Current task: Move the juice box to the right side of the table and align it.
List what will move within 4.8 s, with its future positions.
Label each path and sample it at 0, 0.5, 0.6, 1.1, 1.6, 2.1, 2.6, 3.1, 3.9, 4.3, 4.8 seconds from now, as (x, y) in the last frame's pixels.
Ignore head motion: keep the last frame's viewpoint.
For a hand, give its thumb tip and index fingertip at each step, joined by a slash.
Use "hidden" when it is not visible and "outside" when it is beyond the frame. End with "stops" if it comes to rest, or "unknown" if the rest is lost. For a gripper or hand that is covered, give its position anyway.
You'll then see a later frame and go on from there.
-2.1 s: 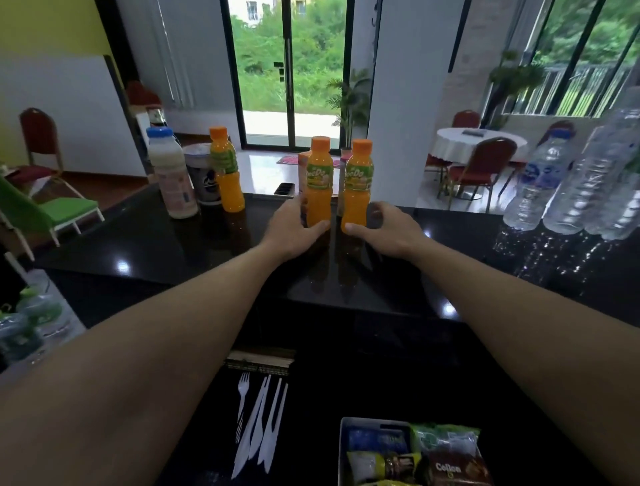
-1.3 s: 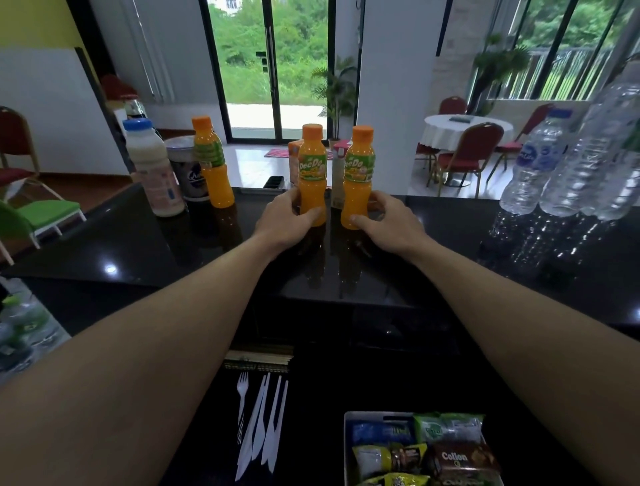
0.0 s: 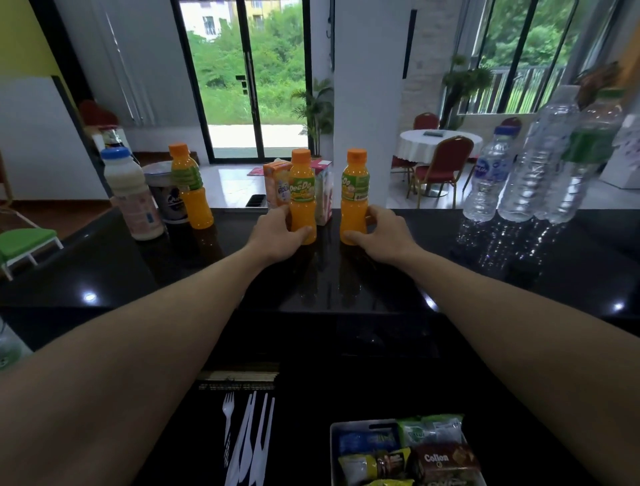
orange juice bottle: (302, 196) (377, 193) (389, 191) (403, 182) (403, 183) (404, 183) (405, 182) (405, 182) (407, 183) (430, 188) (447, 191)
orange juice bottle: (354, 196) (445, 193) (458, 190) (470, 183) (466, 181) (466, 180) (464, 178) (463, 177) (467, 176) (488, 171) (488, 171)
left hand: (311, 227)/(300, 212) (382, 221)/(368, 211) (392, 219)/(377, 208) (406, 212)/(390, 200) (408, 212)/(390, 199) (407, 212)/(390, 199) (408, 211)/(390, 198) (409, 211)/(392, 199) (410, 211)/(390, 200) (439, 216)/(416, 205) (442, 222)/(421, 213)
right hand: (343, 233)/(357, 214) (424, 230)/(438, 213) (435, 228)/(449, 212) (448, 214)/(464, 205) (449, 215)/(469, 201) (450, 214)/(466, 206) (450, 211)/(466, 201) (450, 210)/(465, 200) (449, 213)/(462, 206) (475, 225)/(478, 216) (494, 243)/(487, 233)

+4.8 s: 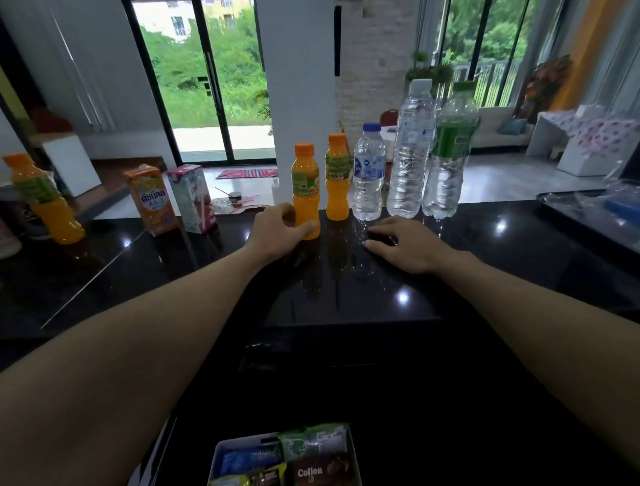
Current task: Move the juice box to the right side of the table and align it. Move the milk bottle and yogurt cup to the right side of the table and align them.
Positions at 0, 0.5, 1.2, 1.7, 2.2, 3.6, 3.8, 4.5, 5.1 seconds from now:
orange juice bottle: (306, 191) (320, 188) (329, 185) (336, 185) stops
left hand: (315, 224)/(301, 215) (331, 222)/(319, 211) (334, 220)/(329, 212) (336, 220)/(333, 213) (339, 222)/(329, 214) (275, 226)/(267, 205) (236, 236)/(227, 213) (123, 252)/(115, 224) (159, 225)/(147, 209)
right hand: (365, 242)/(369, 232) (364, 243)/(366, 222) (362, 243)/(365, 222) (362, 242)/(365, 222) (361, 242)/(365, 222) (337, 245)/(345, 228) (296, 246)/(314, 220) (176, 255)/(200, 231) (178, 225)/(211, 208)

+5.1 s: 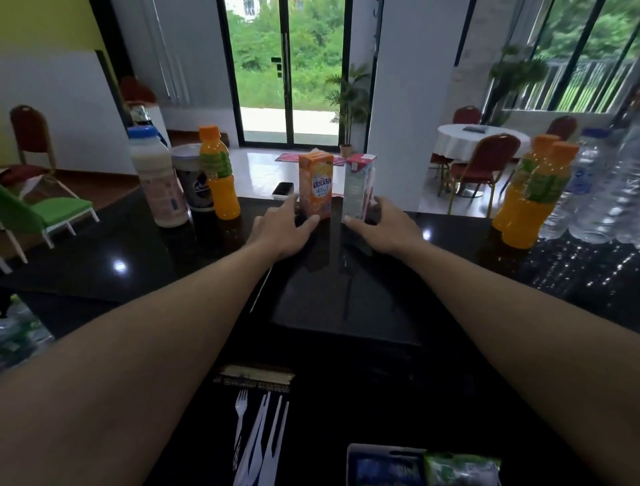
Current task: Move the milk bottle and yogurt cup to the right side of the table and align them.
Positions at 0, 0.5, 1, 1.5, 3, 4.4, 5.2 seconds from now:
orange juice box: (316, 186) (315, 186) (314, 187) (314, 189) (315, 190) (390, 196) (392, 195)
pink and white drink carton: (359, 188) (360, 191) (364, 193) (366, 193) (367, 196) (474, 206) (481, 205)
left hand: (318, 215)/(300, 196) (322, 211)/(301, 200) (326, 207)/(306, 207) (324, 209)/(310, 200) (321, 214)/(307, 197) (393, 219)/(378, 200) (393, 220)/(379, 201)
right hand: (344, 218)/(366, 203) (344, 216)/(363, 208) (346, 218)/(367, 207) (347, 221)/(366, 205) (356, 212)/(363, 203) (450, 232)/(483, 220) (463, 234)/(465, 235)

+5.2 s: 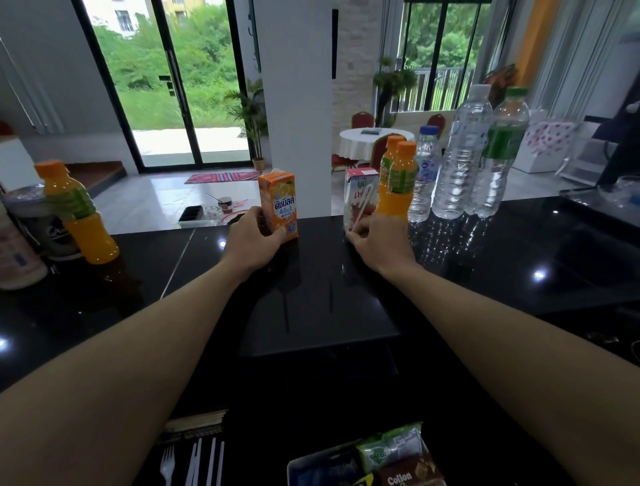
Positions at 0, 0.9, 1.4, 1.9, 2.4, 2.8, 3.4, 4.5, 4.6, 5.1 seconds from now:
orange juice box: (279, 205) (279, 206) (280, 205) (279, 205) (279, 206) (309, 212) (350, 208) (366, 203) stops
pink and white drink carton: (361, 201) (358, 194) (357, 195) (355, 193) (358, 189) (356, 180) stops
left hand: (286, 228)/(271, 213) (285, 229)/(271, 212) (287, 229)/(272, 212) (287, 229)/(271, 213) (286, 229)/(270, 213) (314, 238)/(298, 219) (353, 228)/(338, 213) (364, 221)/(353, 208) stops
right hand: (349, 230)/(352, 231) (351, 194)/(365, 173) (350, 185)/(358, 162) (348, 182)/(358, 171) (344, 213)/(355, 188) (389, 263)/(384, 241) (421, 263)/(409, 235) stops

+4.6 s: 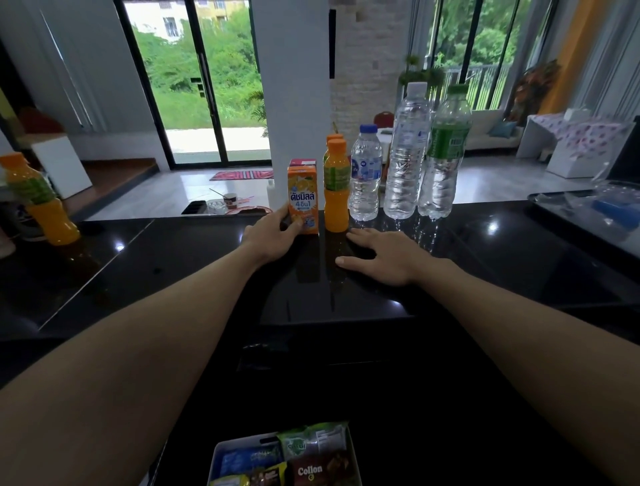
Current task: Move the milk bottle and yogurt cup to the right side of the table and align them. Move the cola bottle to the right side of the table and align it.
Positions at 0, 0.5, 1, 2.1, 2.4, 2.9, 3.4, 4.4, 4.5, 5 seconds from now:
orange juice bottle: (38, 200) (38, 200) (38, 200) (38, 200) (38, 200) (38, 200) (36, 198) (135, 212) (162, 213) (308, 207)
left hand: (302, 217)/(297, 203) (302, 218)/(298, 205) (277, 233)/(272, 218) (29, 276)/(26, 256) (9, 271)/(7, 254) (9, 271)/(14, 255) (10, 272)/(18, 255) (79, 263)/(94, 268) (107, 259)/(121, 263) (226, 242)/(236, 235)
right hand: (337, 259)/(346, 230) (337, 259)/(346, 230) (338, 259)/(347, 232) (108, 276)/(132, 251) (80, 268)/(101, 249) (43, 246)/(78, 222) (33, 230)/(64, 217) (131, 252)/(159, 231) (156, 251)/(184, 230) (290, 244)/(318, 224)

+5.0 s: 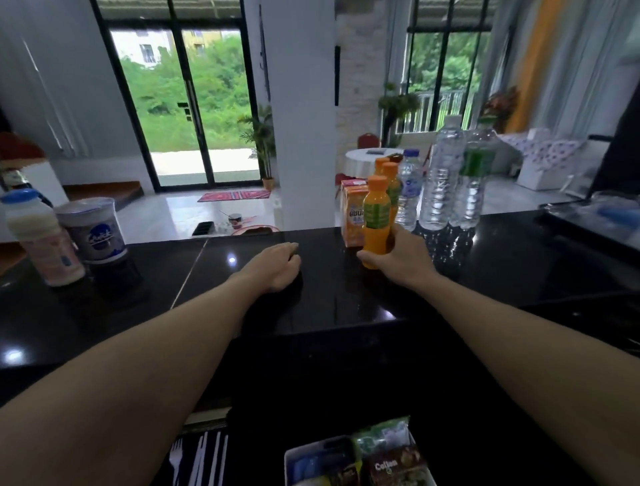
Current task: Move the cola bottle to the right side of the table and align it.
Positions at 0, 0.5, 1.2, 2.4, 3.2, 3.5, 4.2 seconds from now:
orange juice bottle: (376, 221) (393, 213) (394, 210) (394, 209) (393, 219) stops
left hand: (295, 256)/(296, 250) (304, 255)/(301, 241) (304, 255)/(301, 240) (303, 256)/(302, 245) (244, 263)/(246, 252) (169, 279)/(169, 267) (112, 286)/(105, 281)
right hand: (357, 255)/(376, 236) (371, 243)/(397, 230) (379, 242)/(398, 226) (379, 244)/(405, 229) (312, 261)/(321, 248) (242, 272)/(254, 249) (165, 288)/(184, 266)

